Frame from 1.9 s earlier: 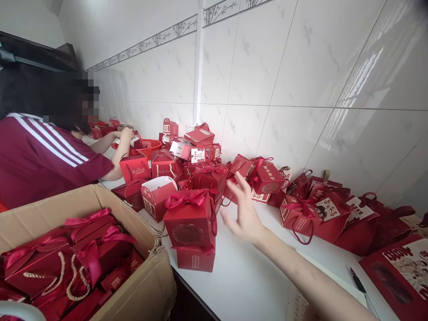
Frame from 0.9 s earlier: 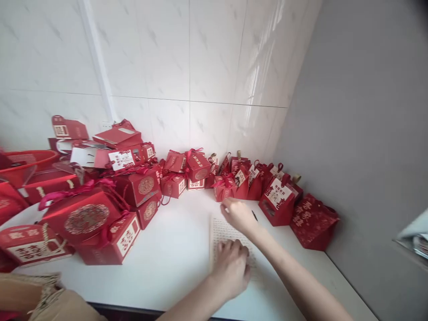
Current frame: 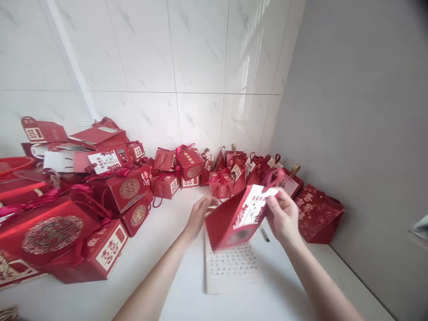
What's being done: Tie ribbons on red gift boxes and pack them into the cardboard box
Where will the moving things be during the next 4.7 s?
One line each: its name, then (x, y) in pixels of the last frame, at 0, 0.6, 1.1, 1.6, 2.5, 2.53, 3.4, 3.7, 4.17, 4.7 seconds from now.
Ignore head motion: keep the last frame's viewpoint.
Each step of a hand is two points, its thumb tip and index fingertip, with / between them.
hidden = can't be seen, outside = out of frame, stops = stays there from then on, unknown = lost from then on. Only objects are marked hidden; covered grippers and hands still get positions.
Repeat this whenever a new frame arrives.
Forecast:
red gift box with white cartoon card and window: (237, 218) (216, 277) (187, 192) (208, 205) (237, 231) (236, 233) (230, 243) stops
paper pad with handwriting: (231, 259) (231, 259) (215, 245) (199, 242) (180, 232) stops
right hand: (266, 196)/(262, 197) (230, 215)/(234, 211) (225, 281)/(212, 244) (212, 261)/(207, 232) (244, 205)/(241, 204) (244, 205)/(243, 204) (235, 219)/(237, 216) (236, 217)/(238, 213) (239, 217)/(238, 215) (240, 217)/(238, 216)

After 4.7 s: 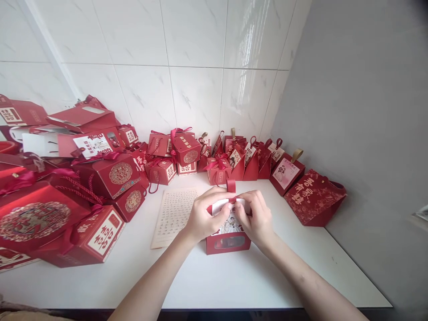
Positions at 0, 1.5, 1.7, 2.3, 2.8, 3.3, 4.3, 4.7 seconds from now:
left hand: (230, 204)/(238, 198) (227, 203)/(235, 194) (227, 203)/(236, 193) (227, 202)/(233, 195) (227, 202)/(233, 194) (227, 202)/(224, 195) (228, 203)/(233, 201) (228, 203)/(234, 200)

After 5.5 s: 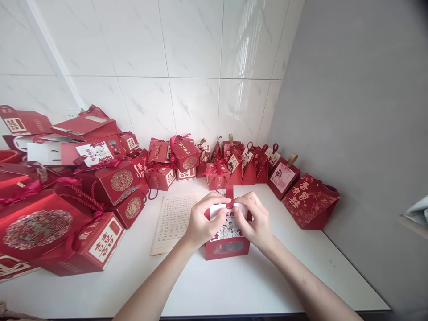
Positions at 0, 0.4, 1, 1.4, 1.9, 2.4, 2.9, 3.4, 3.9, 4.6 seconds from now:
left hand: (224, 208)/(231, 204) (224, 207)/(230, 203) (226, 209)/(226, 194) (225, 208)/(225, 200) (226, 208)/(224, 203) (226, 208)/(226, 205) stops

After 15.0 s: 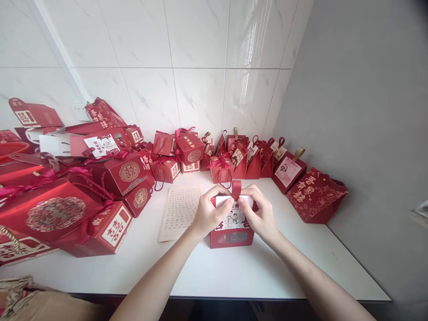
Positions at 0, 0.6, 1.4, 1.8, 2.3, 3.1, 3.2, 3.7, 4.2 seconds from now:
red gift box with white cartoon card and window: (232, 221) (232, 223) (232, 229) (233, 231) (231, 231) (238, 220) stops
left hand: (233, 198)/(232, 199) (232, 198)/(230, 198) (236, 209)/(235, 203) (238, 212)/(239, 208) (237, 208)/(238, 207) (231, 197)/(230, 196) stops
right hand: (240, 198)/(235, 197) (239, 198)/(237, 200) (246, 204)/(243, 204) (249, 206)/(246, 203) (247, 204)/(246, 202) (243, 198)/(240, 197) stops

